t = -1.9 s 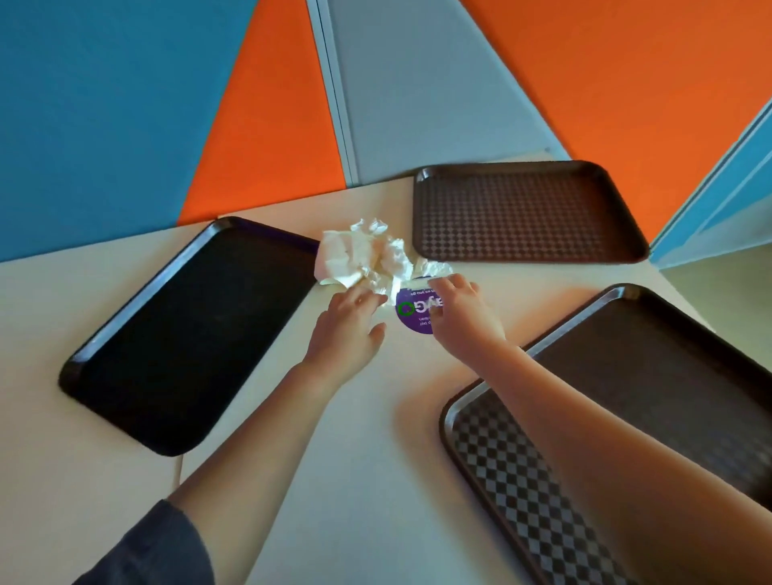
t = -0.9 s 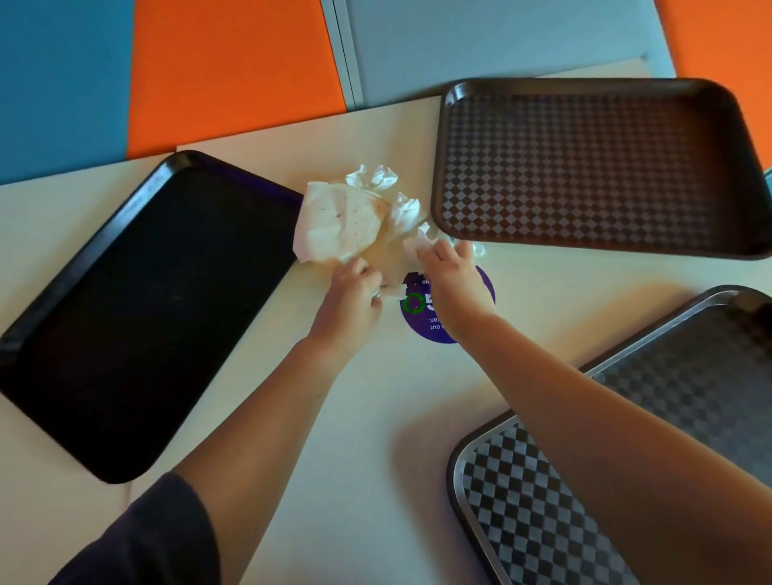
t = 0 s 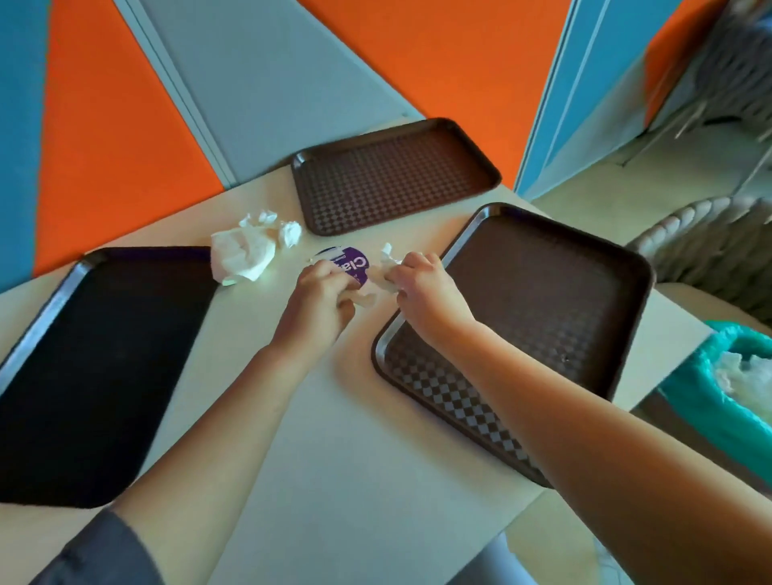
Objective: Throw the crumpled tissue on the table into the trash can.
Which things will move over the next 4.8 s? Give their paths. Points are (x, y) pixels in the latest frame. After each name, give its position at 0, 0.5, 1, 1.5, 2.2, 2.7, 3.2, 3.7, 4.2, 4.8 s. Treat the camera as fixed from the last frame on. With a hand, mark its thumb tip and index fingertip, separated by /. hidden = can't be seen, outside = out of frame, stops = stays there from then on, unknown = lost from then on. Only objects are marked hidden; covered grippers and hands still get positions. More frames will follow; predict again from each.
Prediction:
crumpled white tissue: (358, 298) (568, 321) outside outside hidden hidden hidden hidden hidden hidden
crumpled white tissue: (385, 270) (617, 305) outside outside hidden hidden hidden hidden hidden hidden
crumpled white tissue: (259, 221) (259, 221) (259, 221) (259, 221) (259, 221) (259, 221) (259, 221) (259, 221) (288, 230) (313, 235)
crumpled white tissue: (288, 233) (288, 233) (288, 233) (288, 233) (288, 233) (288, 233) (288, 233) (288, 233) (304, 257) (336, 263)
left hand: (339, 303)/(355, 287) (556, 314)/(568, 300) outside outside (753, 336)/(754, 333) (465, 312)/(458, 302) (308, 278)/(299, 267) (267, 224)/(265, 209) (286, 221)/(287, 224) (325, 231)/(313, 234)
right hand: (406, 282)/(386, 269) (637, 327)/(614, 301) outside outside outside (500, 299)/(488, 288) (342, 262)/(336, 251) (291, 239)/(281, 221) (323, 253)/(302, 247) (345, 259)/(337, 258)

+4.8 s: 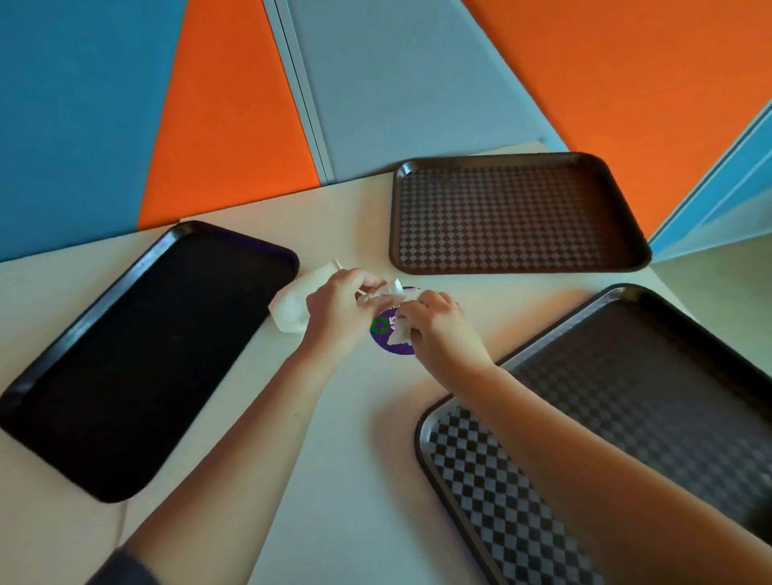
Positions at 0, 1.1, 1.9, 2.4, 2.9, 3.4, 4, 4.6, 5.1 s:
crumpled white tissue: (385, 291) outside outside hidden hidden hidden hidden hidden hidden
crumpled white tissue: (402, 330) outside outside hidden hidden hidden hidden hidden hidden
crushed white paper cup: (298, 302) (298, 302) (298, 302) (298, 302) (298, 302) (298, 302) (336, 302) (353, 314) (440, 363)
left hand: (399, 293)/(385, 291) outside outside outside outside/(495, 560) (300, 416)/(311, 385) (314, 331)/(314, 298) (326, 327)/(339, 328) (392, 388)/(409, 376)
right hand: (414, 331)/(404, 323) outside outside outside (650, 568)/(607, 506) (402, 394)/(387, 362) (385, 327)/(376, 313) (367, 340)/(391, 299) (473, 380)/(488, 353)

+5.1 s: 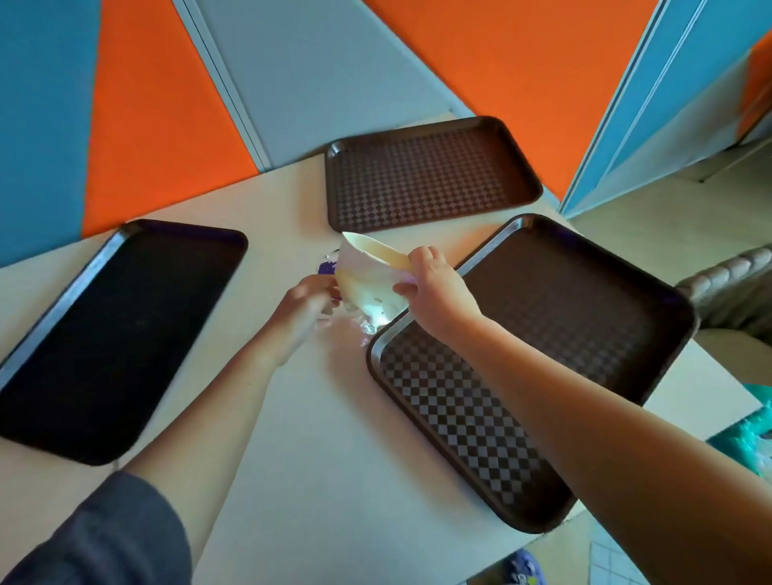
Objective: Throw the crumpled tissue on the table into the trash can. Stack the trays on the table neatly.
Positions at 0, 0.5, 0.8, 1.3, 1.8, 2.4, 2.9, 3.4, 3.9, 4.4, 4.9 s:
small crumpled tissue scrap: (343, 315) (386, 299) (411, 290) (642, 313) outside hidden hidden hidden hidden hidden hidden
crushed white paper cup: (373, 279) (446, 297) (500, 290) (765, 328) outside outside outside outside hidden hidden hidden
dark brown checkered tray: (533, 362) (533, 362) (533, 362) (533, 362) (533, 362) (533, 362) (533, 362) (533, 362) (533, 362) (508, 330) (455, 360)
left hand: (336, 302)/(348, 291) (363, 328)/(368, 330) (418, 297)/(421, 283) (678, 324)/(674, 304) outside (757, 453)/(756, 463) outside (636, 355)/(633, 331) (464, 377)/(435, 344) (393, 322)/(381, 285) (352, 351)/(333, 318)
right hand: (397, 281)/(408, 261) (469, 297)/(475, 277) (521, 291)/(527, 265) outside outside outside outside (744, 342)/(729, 327) (612, 302)/(605, 276) (588, 274)/(603, 234) (572, 307)/(593, 263)

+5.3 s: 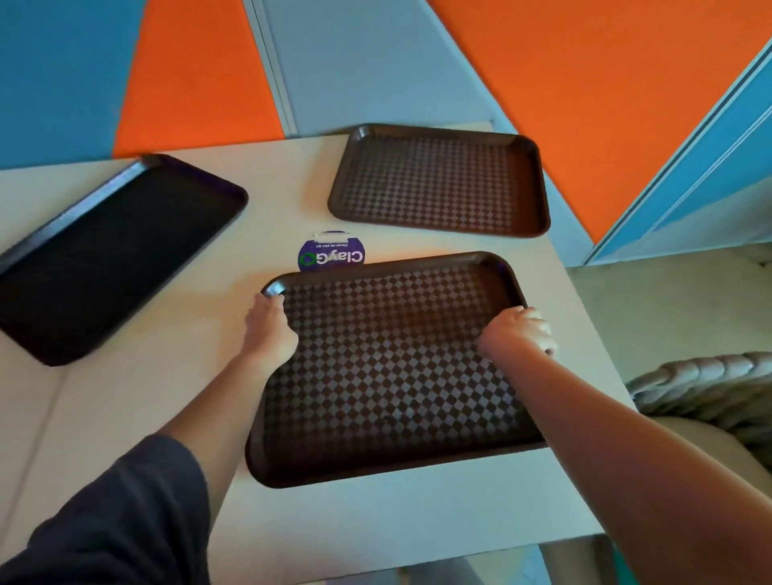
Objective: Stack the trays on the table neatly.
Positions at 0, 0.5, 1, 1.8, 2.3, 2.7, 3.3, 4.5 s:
dark brown checkered tray: (393, 365) (394, 401) stops
brown checkered tray: (442, 181) (442, 181) (433, 191) (424, 206) (389, 215) (387, 282) (392, 335) (412, 373)
left hand: (285, 325)/(278, 294) (305, 216)/(305, 202) (360, 168)/(353, 152) (326, 192)/(318, 178) (257, 219)/(247, 208) (238, 309)/(223, 289) (250, 377)/(224, 359) (173, 334)/(160, 316)
right hand: (494, 346)/(529, 313) (464, 235)/(480, 218) (510, 195)/(526, 182) (539, 202)/(559, 186) (518, 218)/(539, 200) (526, 298)/(548, 277) (538, 359)/(557, 332) (377, 291)/(381, 260)

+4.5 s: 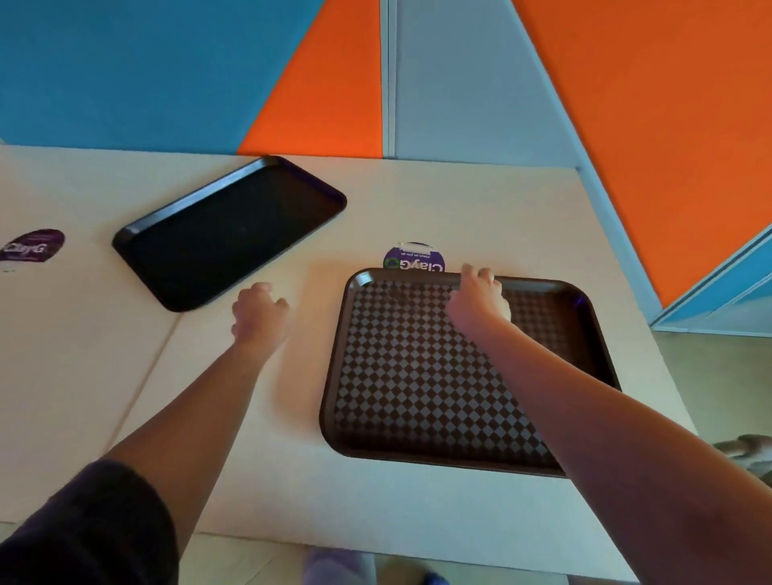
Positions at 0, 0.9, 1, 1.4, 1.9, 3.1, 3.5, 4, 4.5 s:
dark brown checkered tray: (446, 464) (446, 464) (446, 464) (446, 464) (446, 464) (446, 464) (446, 464) (463, 457) (465, 461)
brown checkered tray: (464, 368) (464, 368) (464, 368) (464, 368) (464, 368) (464, 368) (464, 368) (449, 441) (441, 450)
smooth black tray: (229, 230) (260, 259) (262, 262) (270, 252) (281, 277) (391, 311) (442, 350) (447, 356) (437, 356)
left hand: (279, 299)/(269, 284) (163, 256)/(143, 239) (157, 259)/(143, 238) (158, 236)/(152, 211) (148, 244)/(143, 240) (247, 306)/(246, 287) (311, 334)/(313, 318) (332, 343)/(335, 305) (329, 351)/(313, 351)
right hand: (459, 295)/(465, 269) (307, 189)/(317, 182) (307, 189)/(318, 181) (322, 200)/(337, 182) (347, 210)/(358, 211) (543, 312)/(560, 296) (620, 386)/(644, 374) (602, 406)/(610, 392) (594, 398)/(621, 382)

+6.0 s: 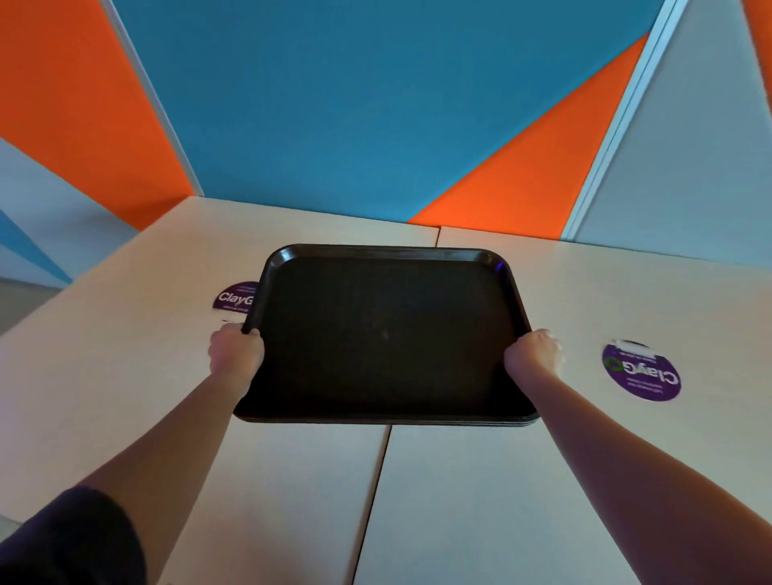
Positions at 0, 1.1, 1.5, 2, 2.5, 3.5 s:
dark brown checkered tray: (386, 423) (212, 323) (213, 308) hidden hidden hidden
brown checkered tray: (386, 421) (211, 321) (211, 305) hidden hidden hidden
smooth black tray: (386, 334) (212, 255) (215, 248) (212, 235) (207, 235) (167, 222)
left hand: (251, 331)/(252, 333) (133, 253)/(141, 257) (146, 250)/(156, 251) (149, 236)/(153, 227) (145, 237)/(148, 228) (200, 222)/(202, 208)
right hand: (523, 350)/(546, 343) (325, 281)/(341, 285) (308, 270)/(323, 272) (290, 261)/(303, 259) (281, 261)/(294, 258) (267, 250)/(288, 241)

